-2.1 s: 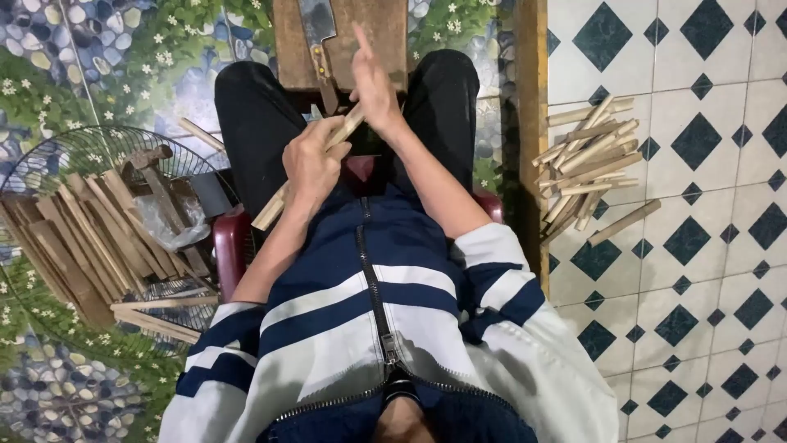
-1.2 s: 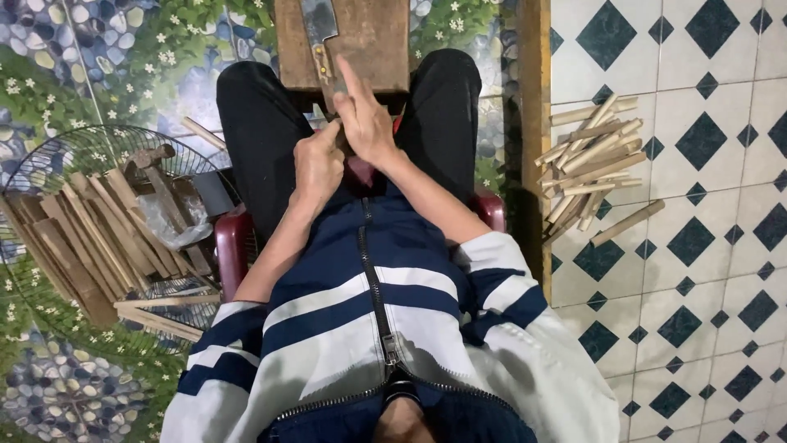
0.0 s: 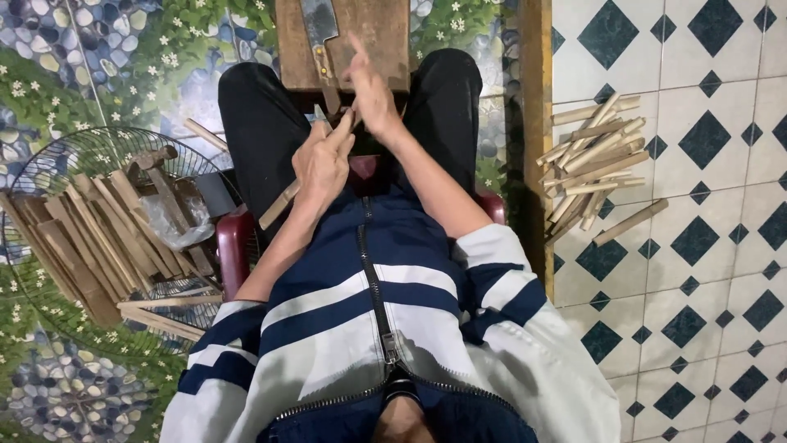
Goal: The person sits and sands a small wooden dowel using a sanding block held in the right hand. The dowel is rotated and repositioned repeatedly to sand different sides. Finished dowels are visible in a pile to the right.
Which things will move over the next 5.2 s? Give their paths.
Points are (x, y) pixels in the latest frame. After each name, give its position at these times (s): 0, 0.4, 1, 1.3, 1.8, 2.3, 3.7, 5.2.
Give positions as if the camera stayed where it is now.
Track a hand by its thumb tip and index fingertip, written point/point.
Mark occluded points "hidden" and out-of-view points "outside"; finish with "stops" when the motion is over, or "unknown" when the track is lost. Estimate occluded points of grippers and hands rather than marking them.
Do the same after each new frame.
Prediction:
wooden dowel stick: (309, 169) (300, 170) (301, 170) (295, 162) (279, 158) (296, 87) (301, 157) (302, 163)
gray sandpaper pad: (357, 86) (349, 99) (348, 89) (362, 99) (349, 117) (395, 101) (370, 82) (371, 80)
left hand: (348, 135)/(351, 111) (344, 138)/(343, 120) (337, 147)/(345, 121) (333, 139)/(334, 114) (335, 134)/(338, 136) (325, 125)/(326, 147) (341, 130)/(333, 124) (337, 140)/(335, 128)
right hand: (357, 57)/(352, 31) (346, 91)/(349, 57) (345, 80)/(352, 42) (360, 85)/(362, 49) (344, 141)/(338, 127) (374, 94)/(367, 91) (369, 88)/(364, 47) (366, 67)/(367, 37)

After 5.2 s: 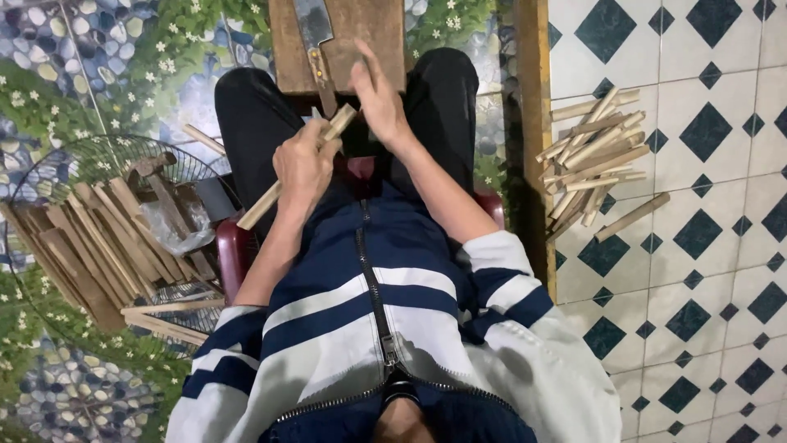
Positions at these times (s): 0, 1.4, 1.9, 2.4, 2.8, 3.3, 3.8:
gray sandpaper pad: (364, 81) (348, 88) (341, 94) (342, 96) (342, 102) (371, 94) (344, 100)
right hand: (358, 69)/(358, 39) (343, 69)/(338, 42) (332, 81)/(334, 48) (337, 90)/(338, 54) (341, 102)/(342, 67) (401, 56)/(341, 76) (337, 104)/(343, 65)

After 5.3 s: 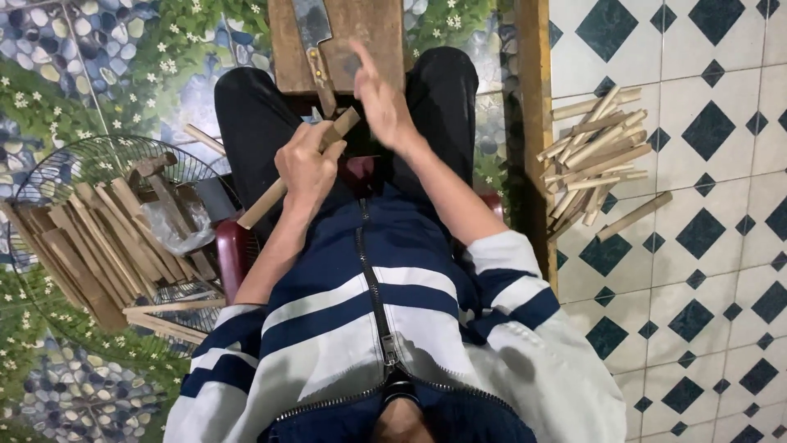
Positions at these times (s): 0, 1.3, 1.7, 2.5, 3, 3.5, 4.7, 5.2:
gray sandpaper pad: (359, 76) (370, 121) (343, 114) (342, 118) (356, 124) (355, 131) (347, 120) (347, 125)
left hand: (336, 142)/(334, 128) (346, 146)/(342, 138) (337, 148)/(326, 157) (327, 152)/(322, 161) (337, 139)/(340, 136) (333, 133)/(339, 139) (333, 152)/(343, 140) (332, 152)/(336, 148)
right hand: (359, 75)/(354, 39) (369, 101)/(367, 102) (336, 82)/(363, 110) (344, 72)/(366, 105) (358, 83)/(327, 94) (356, 87)/(329, 99) (353, 70)/(329, 79) (354, 73)/(327, 84)

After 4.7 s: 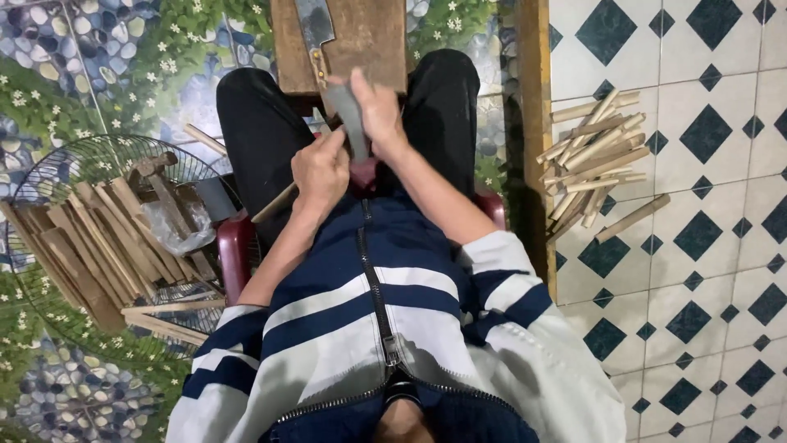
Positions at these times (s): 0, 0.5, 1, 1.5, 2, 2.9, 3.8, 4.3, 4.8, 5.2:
wooden dowel stick: (305, 177) (308, 175) (313, 165) (310, 159) (317, 169) (310, 175) (301, 172) (308, 167) (310, 163) (309, 171)
gray sandpaper pad: (349, 119) (349, 124) (360, 110) (402, 111) (372, 89) (355, 116) (351, 141) (398, 123) (391, 167) (388, 161)
left hand: (334, 152)/(345, 139) (333, 152)/(337, 148) (355, 139)/(354, 124) (354, 137)/(348, 119) (366, 149)/(362, 131) (356, 144)/(355, 136) (335, 147)/(335, 145) (361, 148)/(346, 131) (362, 152)/(352, 141) (357, 153)/(354, 139)
right hand: (356, 69)/(331, 78) (356, 73)/(329, 84) (368, 70)/(334, 86) (414, 65)/(366, 85) (385, 41)/(348, 38) (364, 75)/(333, 76) (359, 98)/(333, 98) (397, 90)/(400, 51) (363, 133)/(363, 135) (362, 127)/(361, 129)

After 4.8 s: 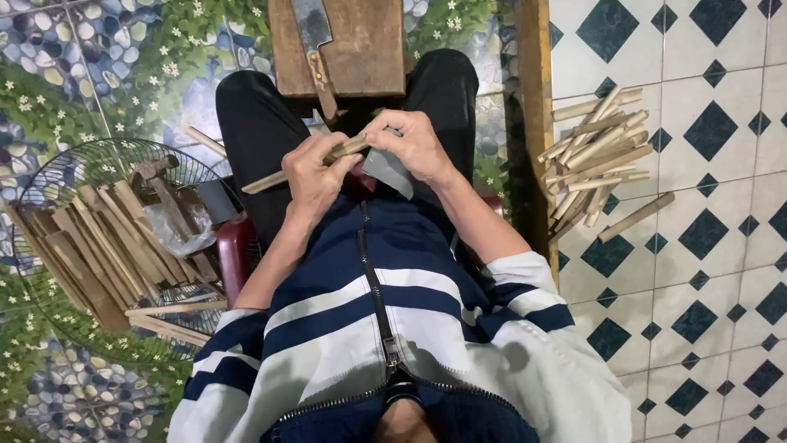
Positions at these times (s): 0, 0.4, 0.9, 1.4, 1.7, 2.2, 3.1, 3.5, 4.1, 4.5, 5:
wooden dowel stick: (307, 164) (307, 172) (321, 167) (325, 147) (319, 157) (327, 137) (332, 100) (332, 100) (336, 93) stops
gray sandpaper pad: (389, 167) (386, 162) (375, 119) (390, 89) (374, 84) (389, 107) (355, 78) (348, 81) (337, 89) (345, 71) (342, 71)
left hand: (360, 153)/(350, 142) (355, 154)/(351, 140) (349, 153)/(349, 148) (336, 144)/(338, 134) (339, 142)/(339, 139) (327, 143)/(336, 128) (306, 124)/(309, 132) (309, 120)/(310, 130) (311, 119)/(317, 127) (311, 127)/(318, 120) (313, 127)/(317, 122)
right hand: (361, 134)/(360, 136) (360, 128)/(359, 130) (364, 78)/(388, 89) (396, 32)/(415, 59) (379, 29)/(395, 56) (369, 62)/(377, 77) (371, 52)/(382, 31) (358, 58)/(360, 56) (334, 108)/(330, 59) (343, 89)/(333, 56) (340, 75)/(336, 47)

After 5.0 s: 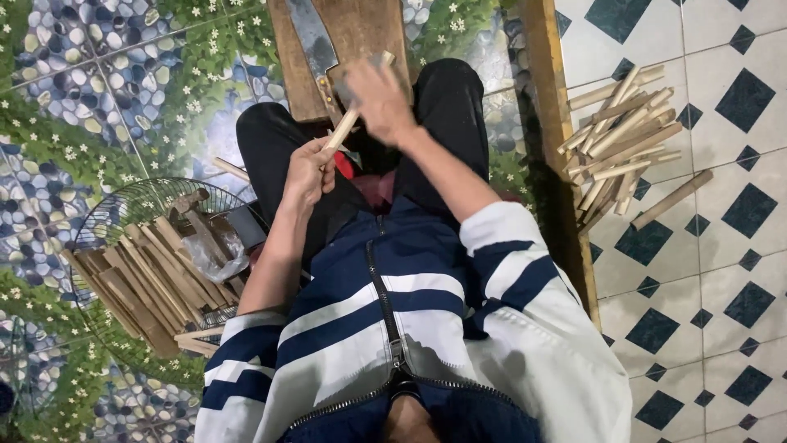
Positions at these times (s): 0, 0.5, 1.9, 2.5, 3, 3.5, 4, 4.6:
wooden dowel stick: (352, 113) (351, 114) (340, 107) (337, 105) (337, 99) (341, 100) (341, 112) (341, 115)
gray sandpaper pad: (354, 89) (355, 85) (323, 129) (333, 109) (327, 113) (333, 108) (345, 99) (346, 100)
left hand: (332, 147)/(336, 142) (331, 144)/(336, 137) (291, 131)/(302, 135) (280, 133)/(283, 118) (266, 136)/(291, 116) (299, 134)/(288, 117) (320, 149)/(306, 130) (318, 152)/(322, 146)
right hand: (353, 93)/(346, 67) (353, 105)/(345, 71) (324, 149)/(310, 123) (327, 125)/(311, 101) (322, 130)/(308, 108) (332, 122)/(317, 102) (352, 92)/(342, 95) (343, 121)/(330, 110)

